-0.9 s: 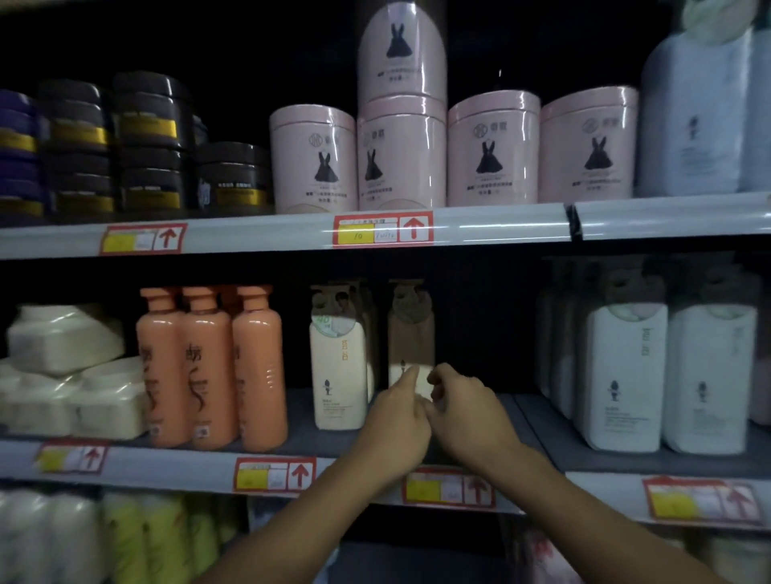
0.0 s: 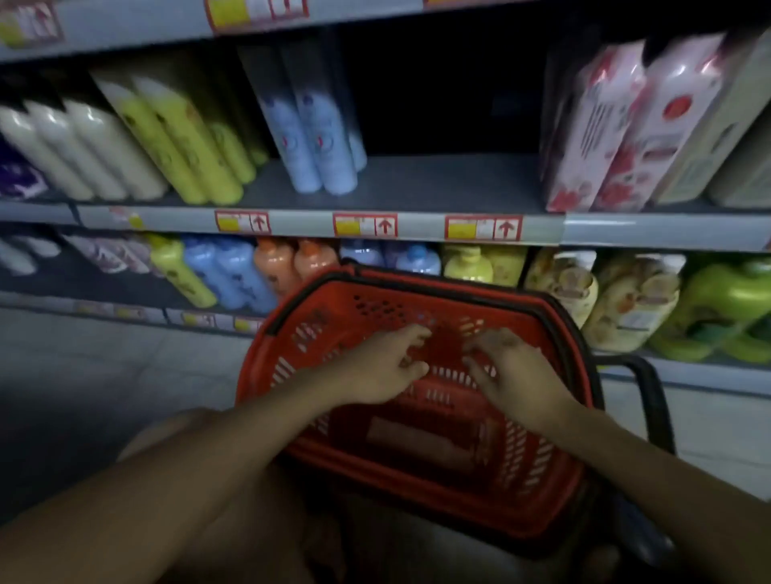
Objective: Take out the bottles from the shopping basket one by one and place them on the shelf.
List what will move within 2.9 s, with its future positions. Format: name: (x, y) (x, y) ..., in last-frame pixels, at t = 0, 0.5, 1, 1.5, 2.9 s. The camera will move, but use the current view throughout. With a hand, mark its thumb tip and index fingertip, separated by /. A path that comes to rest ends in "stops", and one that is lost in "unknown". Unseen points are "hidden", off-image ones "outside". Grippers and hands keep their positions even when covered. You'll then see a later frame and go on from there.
cream-white pump bottle with round green tag: (422, 442) (426, 422) (429, 407) (419, 341) outside
right hand: (465, 365)/(461, 352) (472, 396)/(473, 367) (463, 383)/(474, 391) (433, 370)/(419, 341) outside

